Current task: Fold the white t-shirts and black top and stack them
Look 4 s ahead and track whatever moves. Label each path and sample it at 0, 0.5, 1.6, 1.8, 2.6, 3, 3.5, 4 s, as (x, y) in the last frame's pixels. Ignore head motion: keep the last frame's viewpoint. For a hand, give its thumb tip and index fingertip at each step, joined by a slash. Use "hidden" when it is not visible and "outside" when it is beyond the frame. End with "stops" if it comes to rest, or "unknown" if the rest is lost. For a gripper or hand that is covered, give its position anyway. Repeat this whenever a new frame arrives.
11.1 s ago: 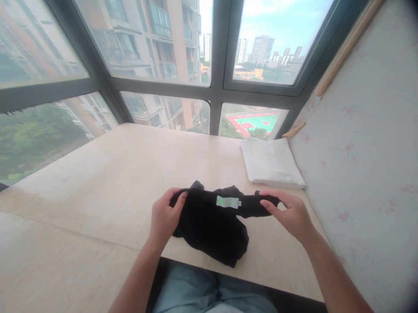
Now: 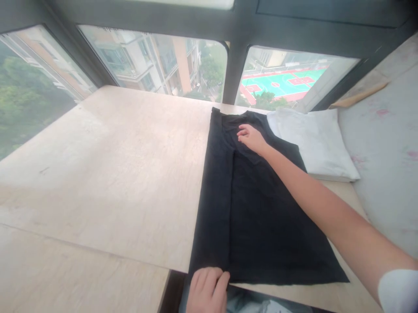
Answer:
black sleeveless top: (259, 198) (260, 202) (268, 199) (268, 199) (268, 199) (268, 199) (270, 202) (255, 199)
right hand: (240, 139)/(238, 129) (230, 150)/(230, 146) (230, 190)/(224, 179) (230, 189)/(224, 179) (254, 194)/(247, 183) (335, 241)/(330, 230) (337, 275)/(315, 256) (294, 146)/(298, 148)

